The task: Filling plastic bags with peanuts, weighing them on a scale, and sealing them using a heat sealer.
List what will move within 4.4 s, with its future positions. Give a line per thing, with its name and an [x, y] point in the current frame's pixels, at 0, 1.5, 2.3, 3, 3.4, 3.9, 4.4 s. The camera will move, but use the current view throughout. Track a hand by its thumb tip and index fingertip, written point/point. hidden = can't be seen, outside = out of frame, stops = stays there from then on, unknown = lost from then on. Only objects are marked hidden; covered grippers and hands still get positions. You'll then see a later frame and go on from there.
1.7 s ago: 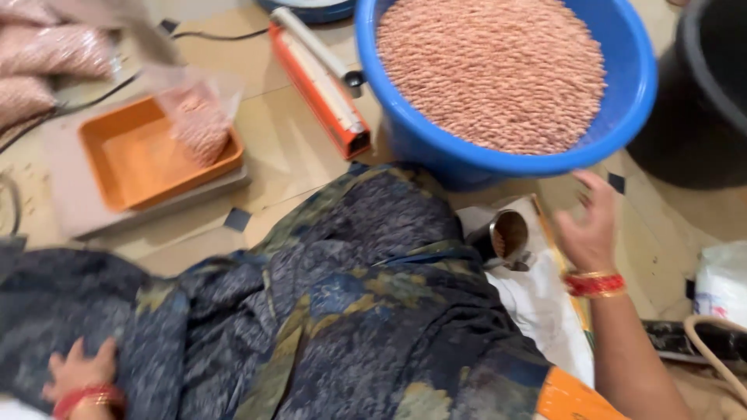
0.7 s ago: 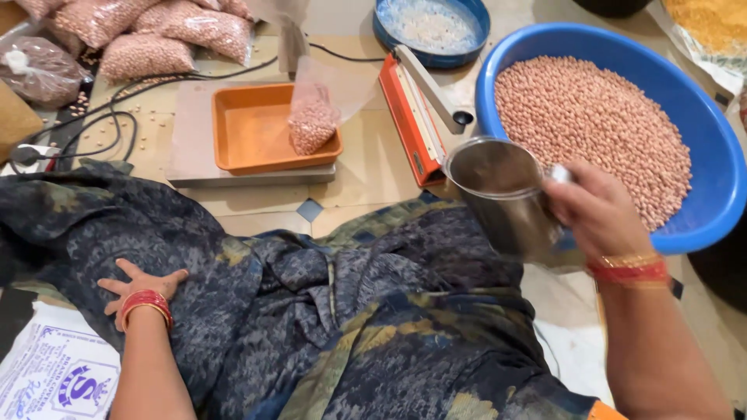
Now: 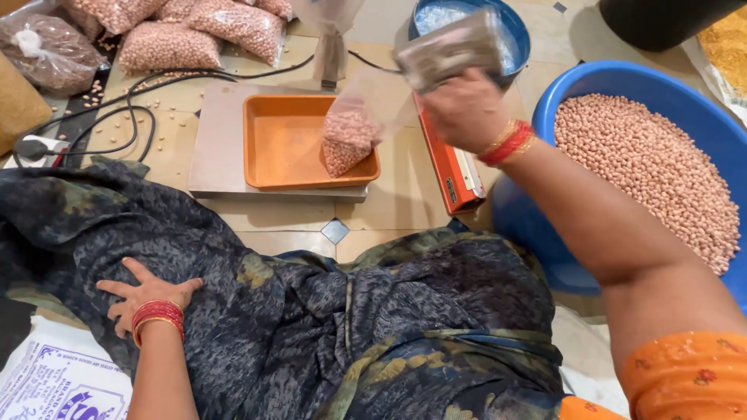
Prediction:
steel scoop mug: [449, 51] [676, 116] [571, 21] [668, 212] [694, 159] [450, 41] [427, 40]
clear plastic bag of peanuts: [350, 132] [355, 100] [351, 96] [351, 115] [347, 110] stops
left hand: [202, 281]/[122, 258] [372, 112]/[370, 110] [362, 117]/[360, 124] [385, 152]/[386, 118] [382, 191]/[375, 161] [385, 195]/[379, 165] [368, 237]/[362, 212]
right hand: [436, 109]/[439, 110] [737, 142]/outside [545, 64]/[577, 74] [669, 194]/[675, 196] outside [421, 72]/[431, 61] [428, 46]/[439, 44]

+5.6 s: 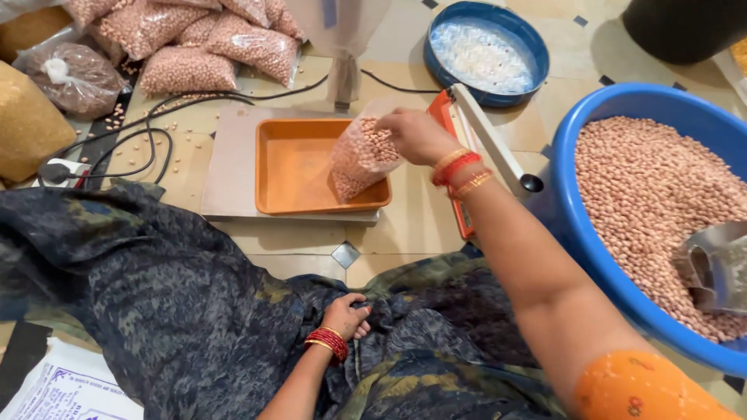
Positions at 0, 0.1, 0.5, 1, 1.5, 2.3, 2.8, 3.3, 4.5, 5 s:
clear plastic bag of peanuts: [363, 156] [363, 156] [363, 156] [363, 156] [363, 156] [361, 138] [369, 138] [443, 236] [409, 255] [426, 216]
large blue tub of peanuts: [654, 222] [654, 222] [654, 222] [654, 222] [654, 222] [640, 202] [635, 219] stops
left hand: [368, 308]/[366, 298] [368, 307]/[366, 298] [370, 304]/[369, 296] [361, 298]/[361, 291] [360, 291]/[359, 285] [364, 170]/[363, 153] [389, 113]/[360, 119] [433, 219]/[403, 213] [368, 231]/[369, 236] [435, 234]/[434, 225]
right hand: [392, 140]/[380, 127] [376, 141]/[366, 126] [373, 121]/[373, 125] [616, 128]/[618, 141] [678, 284]/[676, 292] outside/[733, 305] [507, 242]/[497, 240] [491, 203]/[482, 205] [440, 258]/[445, 235] [449, 217]/[454, 222]

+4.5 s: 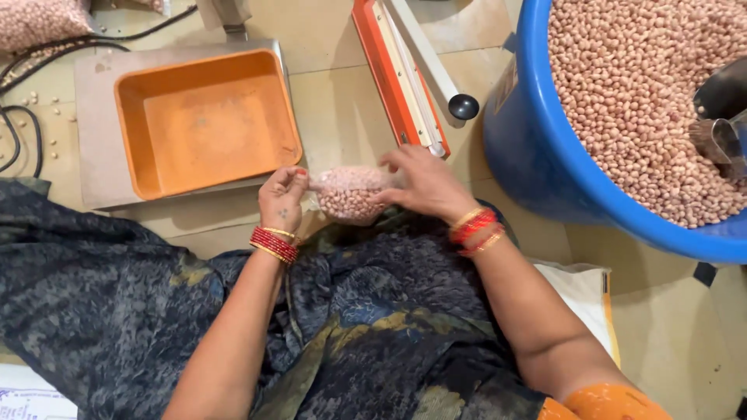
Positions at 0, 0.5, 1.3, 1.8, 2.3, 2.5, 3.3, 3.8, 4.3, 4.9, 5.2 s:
clear plastic bag of peanuts: [350, 195] [363, 145] [370, 113] [360, 106] [360, 106] [360, 106] [360, 106] [360, 106] [359, 99] [357, 97] [411, 173]
orange heat sealer: [406, 72] [406, 72] [406, 72] [389, 66] [390, 68] [390, 70] [389, 65] [391, 53] stops
left hand: [303, 172]/[307, 176] [376, 164]/[374, 152] [361, 183]/[363, 161] [299, 279]/[291, 261] [270, 266]/[259, 258] [268, 264]/[258, 257] [262, 253]/[255, 252] [261, 247]/[256, 247] [259, 246]/[254, 246] stops
right hand: [382, 194]/[385, 165] [396, 135]/[405, 138] [431, 118]/[426, 106] [441, 96]/[444, 81] [433, 100]/[435, 104] [433, 98]/[434, 103] [439, 92]/[438, 98] [416, 95]/[430, 84] [389, 111]/[376, 127] [372, 107]/[371, 127] [518, 139]/[506, 147]

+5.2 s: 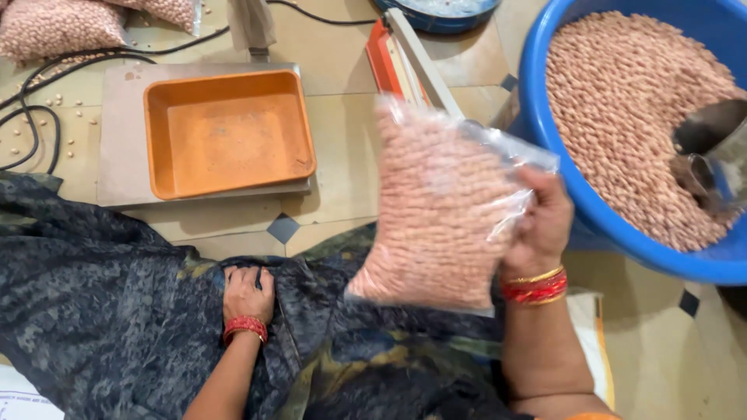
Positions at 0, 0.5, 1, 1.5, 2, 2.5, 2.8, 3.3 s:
clear plastic bag of peanuts: [444, 210] [450, 343] [468, 336] outside hidden hidden hidden hidden
large blue tub of peanuts: [642, 131] [642, 131] [642, 131] [642, 131] [642, 131] [642, 131] [659, 127] [646, 149]
right hand: [539, 183]/[530, 191] [478, 299]/[433, 288] [479, 271]/[445, 254] [307, 48]/[260, 16] unknown

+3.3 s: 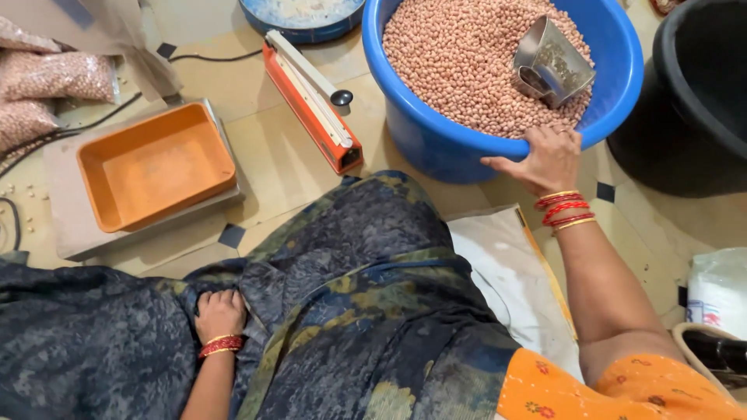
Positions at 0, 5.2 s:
large blue tub of peanuts: [500, 76] [494, 149]
left hand: [236, 292]/[231, 295] outside

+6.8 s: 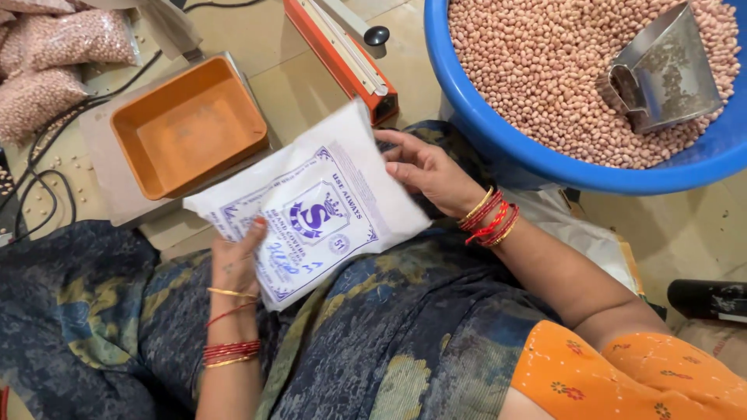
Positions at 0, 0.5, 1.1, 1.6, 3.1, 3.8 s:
white printed packet of bags: [313, 210] [314, 211] [320, 211] [322, 213] [333, 212] [336, 213]
left hand: [260, 221]/[249, 201] [264, 224]/[260, 206] [270, 224]/[269, 207] [272, 226]/[269, 210] [278, 232]/[274, 223] [273, 234]/[274, 223]
right hand: [390, 167]/[375, 139] [395, 174]/[389, 149] [397, 159]/[376, 166] [384, 171]/[379, 164] [382, 159]/[374, 150] [383, 170]/[376, 156]

